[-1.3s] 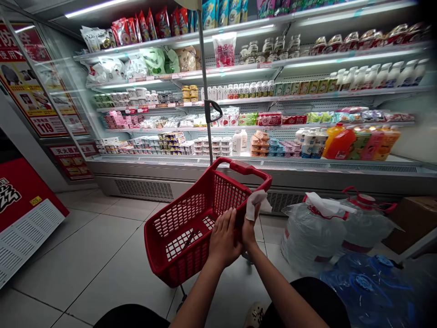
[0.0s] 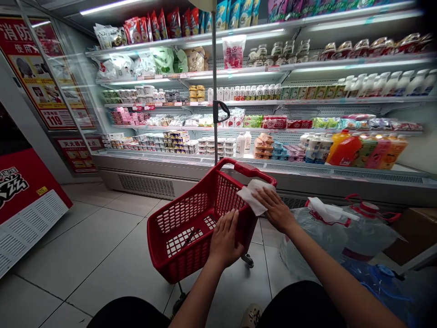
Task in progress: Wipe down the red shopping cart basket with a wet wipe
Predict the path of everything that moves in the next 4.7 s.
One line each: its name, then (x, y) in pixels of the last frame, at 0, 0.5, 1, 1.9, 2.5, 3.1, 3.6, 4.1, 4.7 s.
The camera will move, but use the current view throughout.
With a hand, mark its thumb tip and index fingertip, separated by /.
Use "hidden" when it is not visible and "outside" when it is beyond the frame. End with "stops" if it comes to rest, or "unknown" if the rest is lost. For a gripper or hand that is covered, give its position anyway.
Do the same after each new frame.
red shopping cart: (205, 221) (205, 221) (206, 220) (209, 218) (212, 215) (215, 213) (215, 212) stops
white wet wipe: (255, 196) (250, 204) (250, 201) (229, 218) (226, 218) (216, 222) (222, 219) (238, 207) (228, 216)
left hand: (236, 245)/(238, 212) (236, 245)/(237, 213) (228, 240)/(234, 212) (216, 246)/(219, 220) (215, 244)/(215, 218) (204, 251)/(206, 224) (205, 249)/(208, 222) (207, 249)/(209, 221) (192, 255)/(194, 228)
right hand: (261, 208)/(252, 195) (258, 214)/(248, 201) (255, 212)/(246, 199) (237, 231)/(226, 216) (233, 232)/(221, 218) (225, 238)/(213, 224) (228, 235)/(217, 219) (242, 225)/(234, 209) (230, 232)/(223, 213)

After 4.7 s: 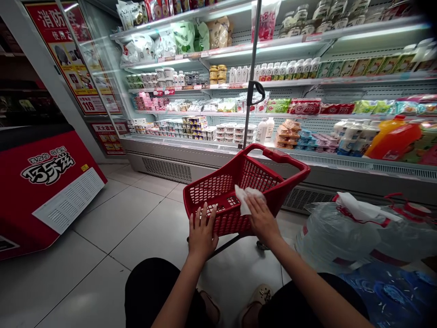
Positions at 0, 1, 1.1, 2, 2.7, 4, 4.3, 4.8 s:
red shopping cart: (238, 193) (238, 192) (238, 192) (247, 190) (238, 189) (242, 190) stops
white wet wipe: (249, 200) (235, 204) (238, 204) (242, 203) (248, 195) (235, 210) (244, 213) (249, 212)
left hand: (213, 231)/(215, 207) (215, 229)/(218, 205) (214, 229)/(218, 206) (221, 227)/(225, 204) (216, 232)/(221, 209) (219, 226)/(228, 209) (227, 234)/(228, 207) (238, 229)/(240, 205)
right hand: (250, 214)/(244, 196) (243, 218)/(233, 203) (249, 216)/(238, 202) (251, 213)/(242, 200) (253, 205)/(246, 192) (240, 221)/(232, 206) (248, 219)/(238, 208) (251, 223)/(244, 209)

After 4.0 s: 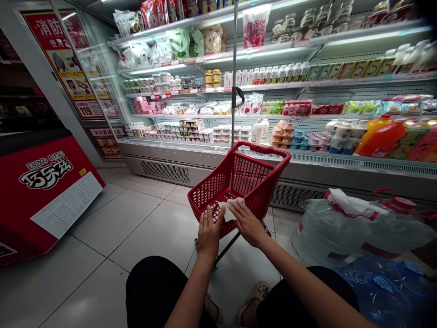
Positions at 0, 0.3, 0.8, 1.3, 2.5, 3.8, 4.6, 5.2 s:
red shopping cart: (237, 190) (237, 191) (236, 190) (231, 192) (227, 191) (227, 189) (229, 188) (233, 188)
white wet wipe: (231, 209) (239, 211) (244, 211) (249, 215) (250, 212) (232, 221) (220, 216) (229, 215)
left hand: (215, 225)/(223, 208) (223, 232)/(223, 205) (234, 227)/(235, 204) (226, 226)/(228, 207) (232, 230)/(232, 208) (235, 236)/(242, 219) (215, 230)/(226, 214) (238, 232)/(245, 216)
right hand: (236, 219)/(227, 205) (242, 217)/(234, 207) (246, 220)/(239, 207) (260, 227)/(251, 211) (258, 228)/(252, 212) (252, 225)/(247, 208) (238, 232)/(238, 213) (246, 231)/(247, 211)

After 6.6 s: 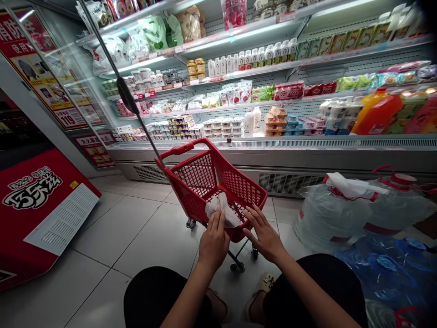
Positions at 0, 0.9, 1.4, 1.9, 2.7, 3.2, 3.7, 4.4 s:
red shopping cart: (214, 190) (203, 195) (203, 195) (203, 194) (205, 193) (207, 193) stops
white wet wipe: (222, 210) (216, 216) (234, 224) (233, 221) (202, 204) (210, 205) (218, 205) (231, 212)
left hand: (223, 231)/(226, 210) (224, 234)/(222, 213) (227, 246)/(239, 226) (220, 237)/(233, 219) (208, 222)/(211, 200) (208, 219)/(215, 199) (210, 222)/(219, 202) (235, 230)/(243, 208)
right hand: (244, 230)/(242, 211) (246, 230)/(244, 214) (249, 229)/(245, 214) (251, 225)/(246, 212) (240, 224)/(245, 202) (244, 222)/(248, 201) (236, 220)/(243, 196) (245, 220)/(245, 196)

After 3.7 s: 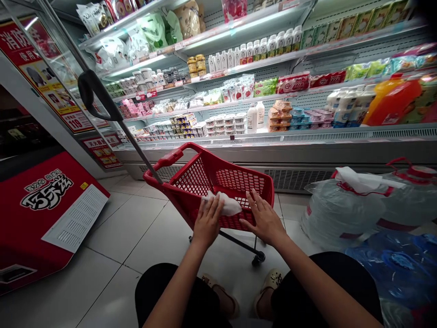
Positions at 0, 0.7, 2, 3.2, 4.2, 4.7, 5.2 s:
red shopping cart: (211, 190) (212, 193) (217, 194) (220, 194) (214, 192) (210, 191) (210, 191)
white wet wipe: (223, 204) (236, 210) (228, 205) (200, 198) (237, 207) (228, 206) (219, 201)
left hand: (215, 220)/(223, 201) (240, 228)/(247, 207) (222, 224)/(230, 204) (201, 216)/(206, 195) (232, 229)/(240, 206) (228, 228)/(233, 204) (217, 222)/(221, 199)
right hand: (240, 219)/(248, 194) (250, 218)/(250, 195) (244, 219)/(248, 196) (245, 223)/(246, 199) (251, 223)/(253, 197) (246, 224)/(247, 199) (255, 222)/(255, 198)

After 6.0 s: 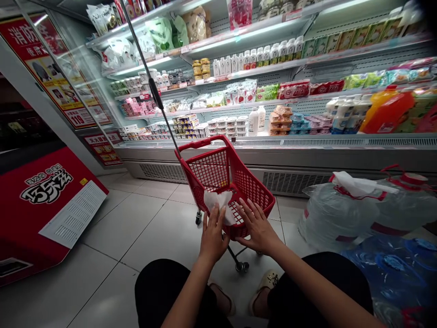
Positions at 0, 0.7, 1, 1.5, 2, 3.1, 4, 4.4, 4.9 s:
red shopping cart: (222, 188) (230, 185) (237, 183) (241, 185) (242, 183) (226, 184) (224, 183) (224, 186) (222, 191)
white wet wipe: (219, 204) (215, 211) (220, 216) (230, 218) (270, 218) (260, 202) (261, 203) (242, 218) (241, 207)
left hand: (223, 233)/(226, 208) (231, 241)/(226, 214) (240, 249)/(237, 224) (225, 222)/(225, 206) (246, 228)/(243, 207) (240, 234)/(236, 209) (236, 233)/(236, 209) (229, 225)/(220, 204) (222, 226)/(212, 206)
right hand: (237, 234)/(236, 205) (244, 227)/(245, 201) (227, 228)/(222, 207) (239, 224)/(230, 210) (249, 226)/(242, 212) (260, 217)/(259, 200) (269, 210)/(256, 200) (251, 226)/(238, 215) (251, 206)/(237, 196)

